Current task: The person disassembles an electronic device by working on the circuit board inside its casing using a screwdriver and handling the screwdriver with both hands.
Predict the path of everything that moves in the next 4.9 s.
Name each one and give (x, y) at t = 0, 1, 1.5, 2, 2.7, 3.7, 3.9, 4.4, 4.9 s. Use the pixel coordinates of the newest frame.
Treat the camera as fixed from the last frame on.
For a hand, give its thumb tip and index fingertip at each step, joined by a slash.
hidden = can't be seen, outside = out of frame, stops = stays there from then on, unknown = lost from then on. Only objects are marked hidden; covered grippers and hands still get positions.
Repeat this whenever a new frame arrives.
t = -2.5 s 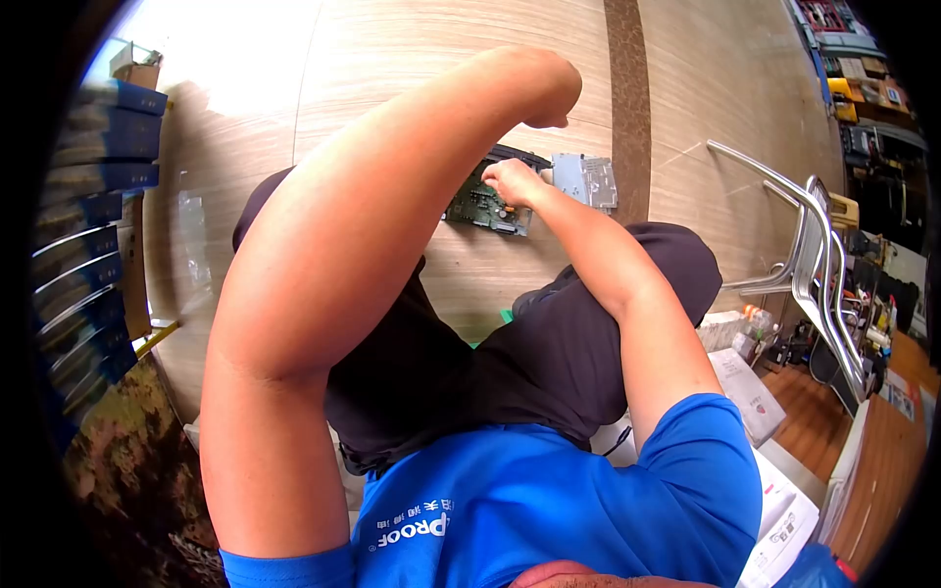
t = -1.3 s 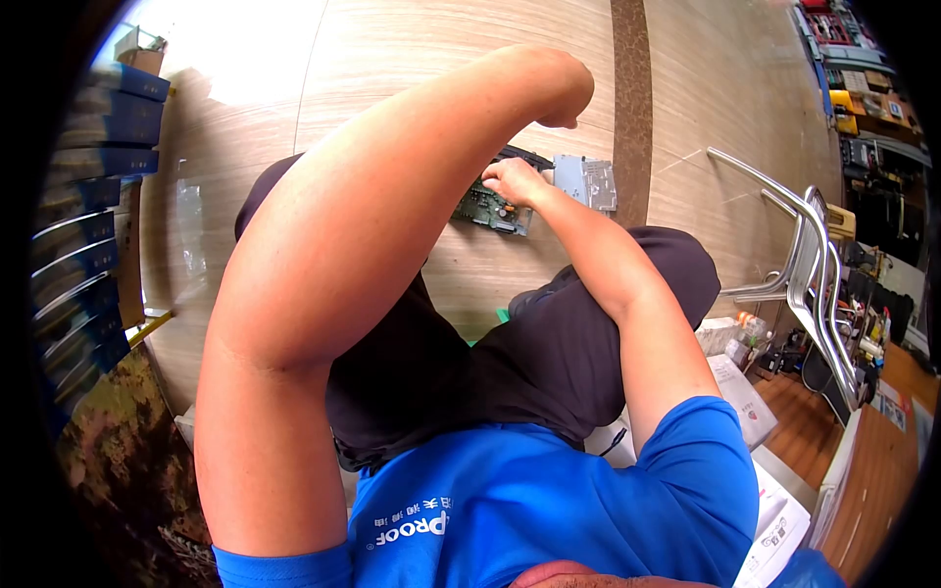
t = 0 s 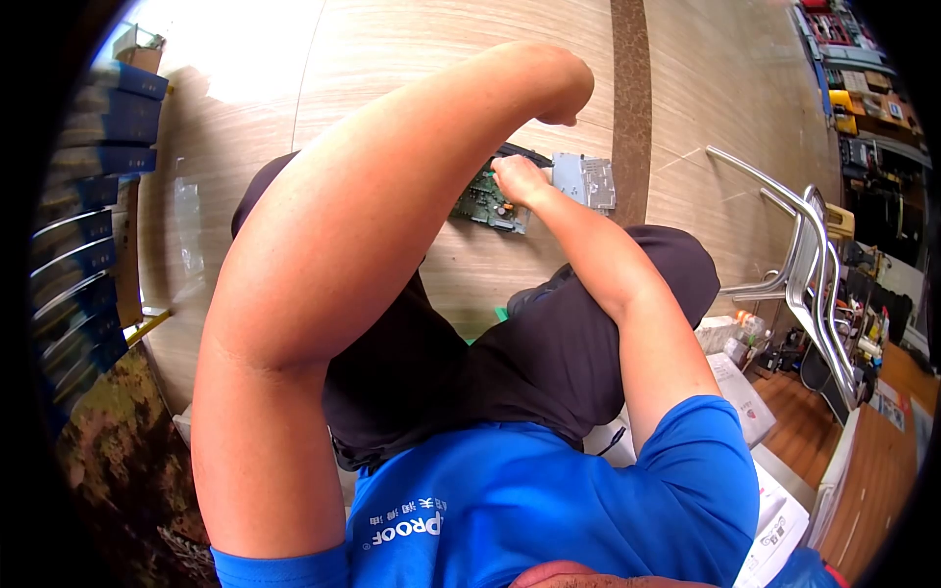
green-handled screwdriver: hidden hidden (514, 169) (600, 182) (633, 169) (635, 151) (636, 148) (626, 130) (629, 121)
left hand: (566, 123)/(552, 100) (560, 119)/(545, 95) (512, 122)/(512, 93) (516, 185)/(542, 162) (554, 161)/(552, 156) (548, 117)/(552, 108) (553, 105)/(552, 103) (569, 96)/(561, 112) (581, 83)/(573, 107)
right hand: (498, 174)/(499, 177) (496, 172)/(498, 173) (532, 167)/(529, 164) (629, 192)/(619, 182) (653, 186)/(647, 173) (653, 174)/(646, 162) (656, 166)/(650, 155) (660, 161)/(652, 150) (662, 150)/(653, 139)

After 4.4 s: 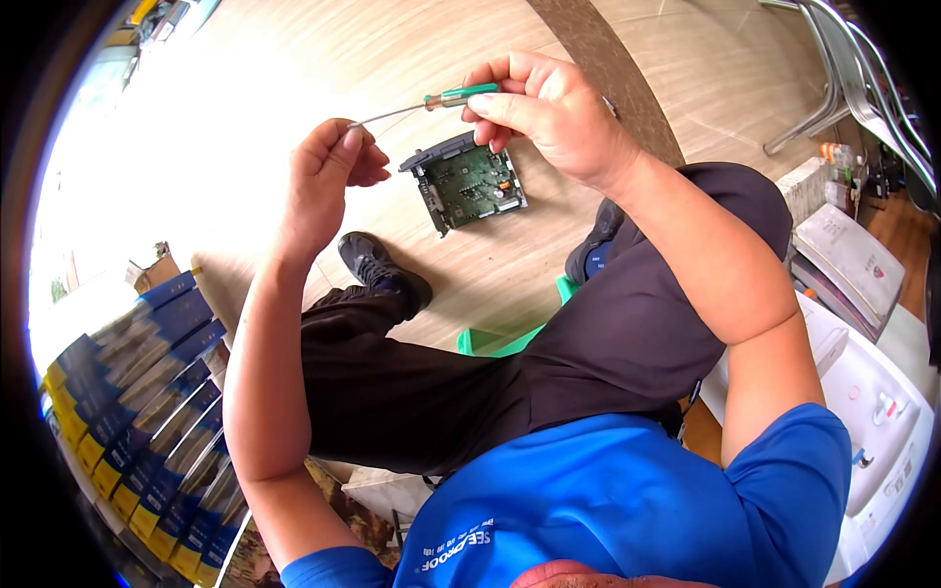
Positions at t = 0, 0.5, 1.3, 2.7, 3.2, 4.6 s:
left hand: (355, 131)/(372, 143) (340, 120)/(365, 137) unknown

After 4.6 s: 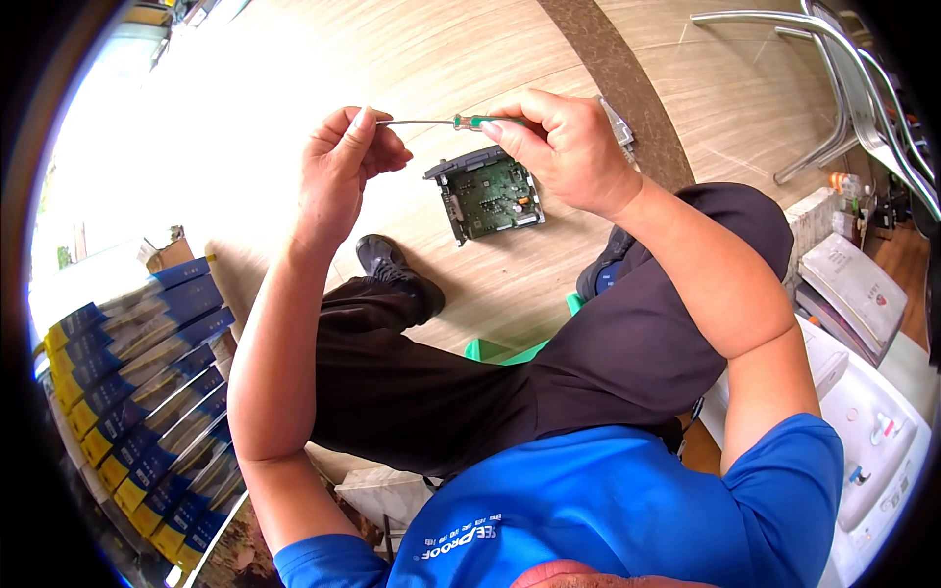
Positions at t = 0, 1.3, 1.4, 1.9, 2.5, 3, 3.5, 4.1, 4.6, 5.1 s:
left hand: (364, 112)/(388, 122) (359, 108)/(383, 128) (360, 108)/(384, 127) (361, 108)/(385, 127) (372, 110)/(392, 133) (366, 106)/(388, 131) (382, 110)/(400, 139) (374, 109)/(400, 129) stops
right hand: (495, 134)/(496, 123) (496, 127)/(500, 108) (496, 126)/(500, 107) (498, 126)/(499, 109) (496, 128)/(494, 115) (491, 130)/(481, 110) (507, 113)/(493, 94) (501, 116)/(495, 96) (500, 117)/(497, 95) (489, 136)/(477, 109)

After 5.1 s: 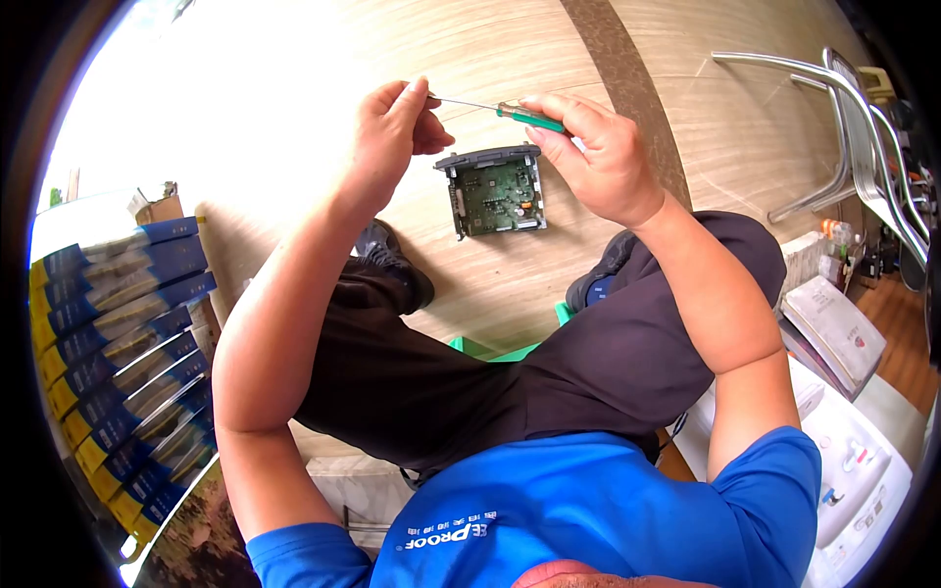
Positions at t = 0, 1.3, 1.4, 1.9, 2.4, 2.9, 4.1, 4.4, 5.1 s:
green-handled screwdriver: (501, 109) (511, 102) (510, 101) (503, 104) (499, 103) (504, 100) (502, 162) (499, 187) hidden
left hand: (424, 79)/(436, 104) (421, 81)/(443, 100) (422, 81)/(443, 98) (421, 79)/(434, 100) (419, 79)/(431, 101) (423, 78)/(433, 101) (429, 108)/(416, 117) (431, 160)/(424, 150) (408, 169)/(423, 158)

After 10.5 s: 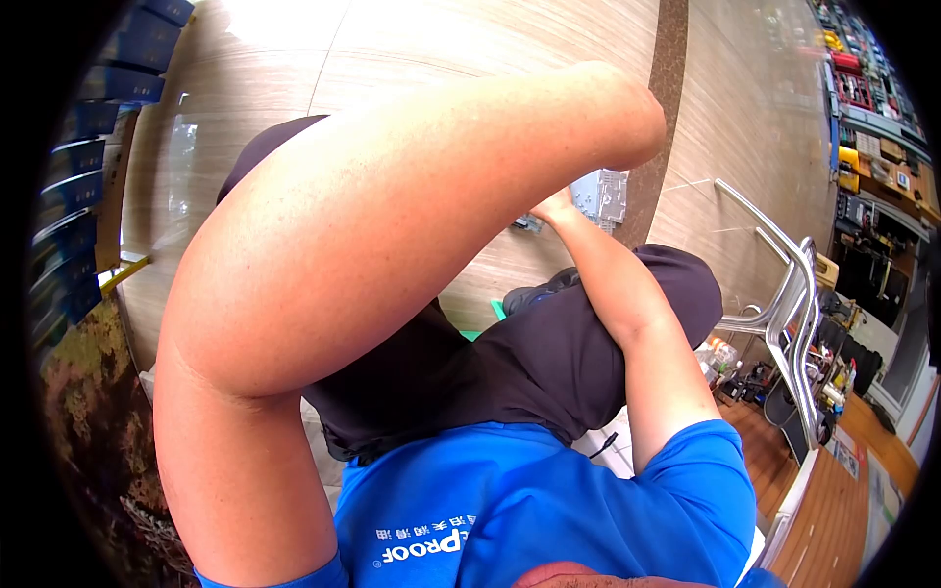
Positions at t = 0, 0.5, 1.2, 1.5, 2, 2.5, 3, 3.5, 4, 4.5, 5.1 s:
green-handled screwdriver: hidden hidden hidden hidden hidden (554, 161) (662, 181) (683, 175) (713, 173) (687, 174) (685, 174)
left hand: (604, 157)/(602, 141) (606, 159)/(604, 142) (607, 160)/(603, 144) (603, 152)/(608, 142) (605, 157)/(606, 142) (563, 134)/(559, 115) (587, 161)/(601, 148) (628, 154)/(621, 147) (620, 147)/(613, 141) (621, 154)/(617, 142) (621, 156)/(618, 142)
right hand: (520, 178)/(521, 169) (521, 180)/(521, 172) (519, 179)/(521, 176) (522, 176)/(523, 171) (525, 175)/(527, 171) (579, 165)/(573, 158) (689, 198)/(679, 185) (713, 200)/(705, 185) (726, 195)/(725, 178) (724, 202)/(724, 189) (724, 204)/(723, 192)

